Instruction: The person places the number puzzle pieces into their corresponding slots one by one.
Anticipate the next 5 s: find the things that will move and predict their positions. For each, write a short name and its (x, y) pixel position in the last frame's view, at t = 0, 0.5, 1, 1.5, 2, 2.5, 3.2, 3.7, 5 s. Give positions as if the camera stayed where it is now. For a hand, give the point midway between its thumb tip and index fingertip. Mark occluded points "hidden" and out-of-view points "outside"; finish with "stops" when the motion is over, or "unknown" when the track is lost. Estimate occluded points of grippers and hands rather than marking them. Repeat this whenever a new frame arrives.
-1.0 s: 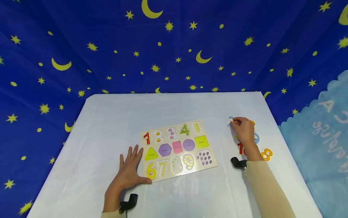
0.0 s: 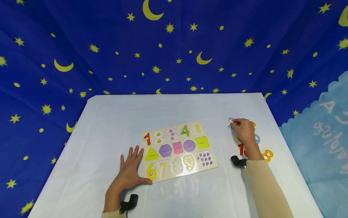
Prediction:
blue number 2 puzzle piece: (231, 123) (228, 122) (223, 122) (217, 124) (208, 125) (202, 127) (193, 129) (183, 131) (164, 135)
right hand: (231, 122) (229, 121) (224, 121) (217, 124) (208, 124) (203, 126) (192, 128) (182, 130) (164, 135)

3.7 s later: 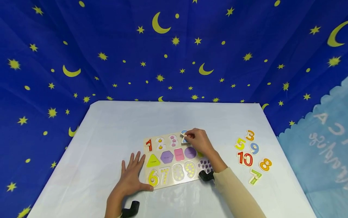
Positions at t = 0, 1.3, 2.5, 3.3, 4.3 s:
blue number 2 puzzle piece: (185, 137) (167, 141) (160, 143) stops
right hand: (184, 136) (166, 141) (160, 143) (172, 144) (194, 146)

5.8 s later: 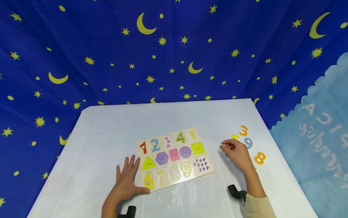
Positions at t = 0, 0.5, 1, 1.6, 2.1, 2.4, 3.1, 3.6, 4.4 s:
red number 10 puzzle piece: (239, 154) (239, 154) (239, 153) (240, 154) (237, 153) (233, 154) (223, 155) (214, 158) (202, 165)
right hand: (220, 146) (234, 149) (237, 152) (239, 152) (236, 151) (233, 152) (224, 154) (214, 159) (201, 164)

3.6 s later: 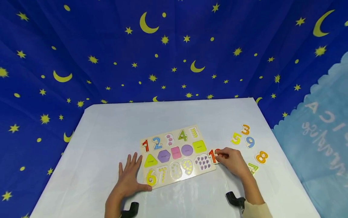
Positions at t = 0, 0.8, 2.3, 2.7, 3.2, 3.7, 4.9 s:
red number 10 puzzle piece: (215, 156) (203, 163) stops
right hand: (215, 157) (203, 162) (208, 156) (216, 149) (225, 142) (235, 139) (235, 138)

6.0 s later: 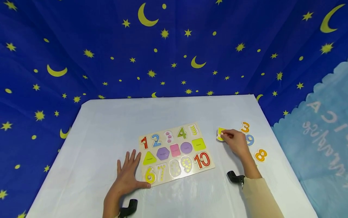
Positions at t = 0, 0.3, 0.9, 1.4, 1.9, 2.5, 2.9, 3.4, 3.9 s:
yellow number 5 puzzle piece: (221, 134) (217, 135) (210, 132) (203, 131) (196, 130) stops
right hand: (221, 134) (217, 134) (210, 133) (202, 131) (195, 130) (192, 129) (192, 129) (197, 129) (207, 131)

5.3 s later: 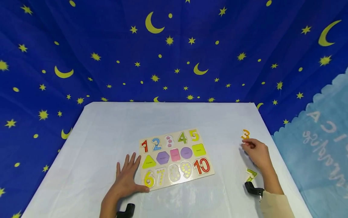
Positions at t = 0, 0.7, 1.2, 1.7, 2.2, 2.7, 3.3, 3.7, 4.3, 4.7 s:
blue number 9 puzzle piece: hidden (249, 147) (249, 146) (249, 146) (245, 146) (241, 144) (231, 143) (221, 140) (209, 138) (202, 137)
right hand: (242, 143) (249, 146) (249, 146) (249, 146) (247, 145) (243, 142) (232, 141) (222, 139) (209, 138) (202, 137)

